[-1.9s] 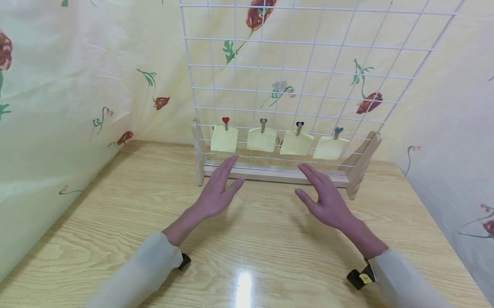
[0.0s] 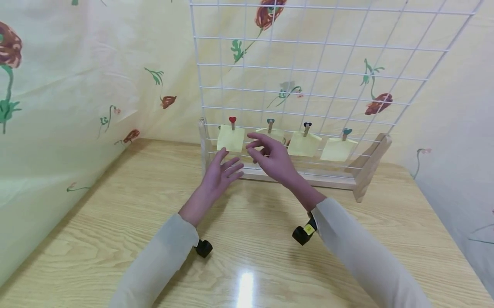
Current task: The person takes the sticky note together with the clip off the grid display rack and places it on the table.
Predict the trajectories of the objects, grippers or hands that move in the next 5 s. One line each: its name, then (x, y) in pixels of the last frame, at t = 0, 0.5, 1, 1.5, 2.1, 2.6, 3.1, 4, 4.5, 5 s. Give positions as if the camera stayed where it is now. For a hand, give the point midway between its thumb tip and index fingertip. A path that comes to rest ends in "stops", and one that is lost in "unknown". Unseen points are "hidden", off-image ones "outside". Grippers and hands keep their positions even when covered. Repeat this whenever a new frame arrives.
yellow sticky note: (231, 139) (231, 139) (231, 139) (231, 139) (229, 140) (229, 140) (230, 139) (225, 153) (227, 164) (225, 180)
red heart wooden clip: (233, 122) (233, 122) (233, 122) (233, 122) (234, 122) (233, 122) (236, 118) (258, 136) (276, 151) (294, 172)
left hand: (234, 149) (233, 148) (234, 146) (235, 146) (235, 148) (236, 148) (237, 148) (226, 163) (225, 173) (220, 187)
right hand: (256, 142) (247, 129) (238, 122) (237, 121) (239, 121) (239, 119) (241, 114) (265, 133) (283, 149) (299, 169)

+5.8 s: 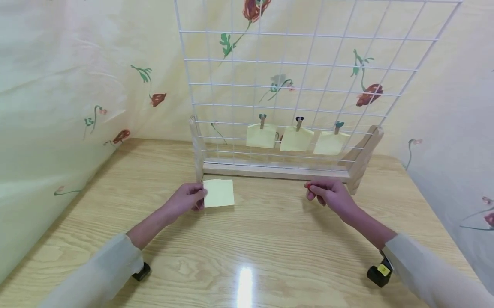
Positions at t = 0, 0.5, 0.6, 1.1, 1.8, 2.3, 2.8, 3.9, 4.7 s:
yellow sticky note: (218, 193) (215, 195) (214, 195) (213, 198) (213, 198) (214, 200) (215, 204) stops
red heart wooden clip: (310, 189) (315, 196) (316, 195) (319, 200) stops
left hand: (214, 196) (209, 197) (208, 197) (206, 198) (207, 199) (209, 192) (209, 192) (242, 163) (254, 148)
right hand: (316, 187) (323, 193) (325, 194) (328, 196) (327, 200) (327, 198) (327, 196) (308, 159) (289, 133)

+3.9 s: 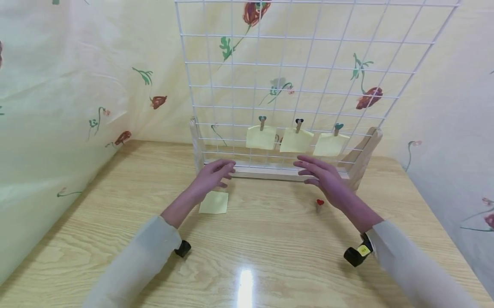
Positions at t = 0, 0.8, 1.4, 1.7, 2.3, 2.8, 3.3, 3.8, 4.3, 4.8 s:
left hand: (242, 165) (254, 150) (258, 148) (258, 147) (262, 151) (264, 148) (267, 149) (269, 150) (269, 151) (265, 154)
right hand: (308, 160) (289, 134) (282, 125) (278, 124) (267, 120) (268, 119) (268, 120) (269, 120) (270, 117) (274, 117)

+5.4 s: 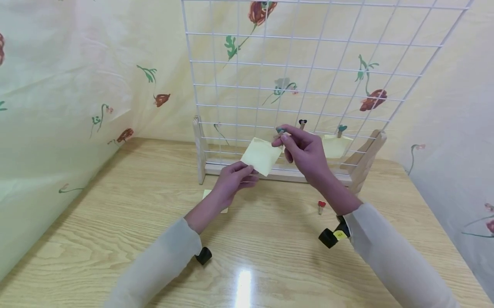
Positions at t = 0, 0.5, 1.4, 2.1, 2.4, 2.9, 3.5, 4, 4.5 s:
yellow sticky note: (261, 157) (257, 166) (256, 187) (255, 199) (254, 200) (254, 205) stops
gray-blue heart wooden clip: (280, 133) (289, 149) (316, 176) (332, 192) (332, 199) (335, 206) stops
left hand: (262, 169) (255, 178) (250, 194) (250, 200) (250, 201) (250, 203) (249, 204) (250, 203) (250, 198)
right hand: (287, 133) (295, 151) (321, 176) (337, 191) (338, 197) (345, 203) stops

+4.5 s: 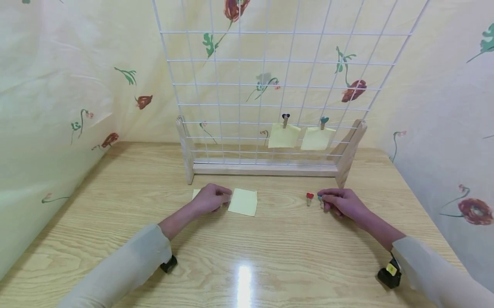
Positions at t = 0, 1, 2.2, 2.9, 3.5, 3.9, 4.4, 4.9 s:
left hand: (238, 195) (247, 189) (274, 165) (279, 149) (280, 145) stops
right hand: (329, 196) (327, 182) (316, 152) (305, 126) (295, 117) stops

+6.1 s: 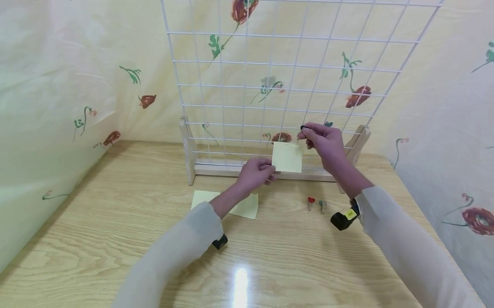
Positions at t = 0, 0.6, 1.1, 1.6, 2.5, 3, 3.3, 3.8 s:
yellow sticky note: (287, 157) (284, 173) (282, 188) (280, 195) (280, 203) stops
black heart wooden clip: (303, 130) (311, 143) (322, 163) (331, 184) (333, 206) stops
left hand: (283, 167) (280, 182) (278, 196) (276, 202) (276, 205) stops
right hand: (310, 128) (318, 142) (330, 162) (340, 182) (342, 203) stops

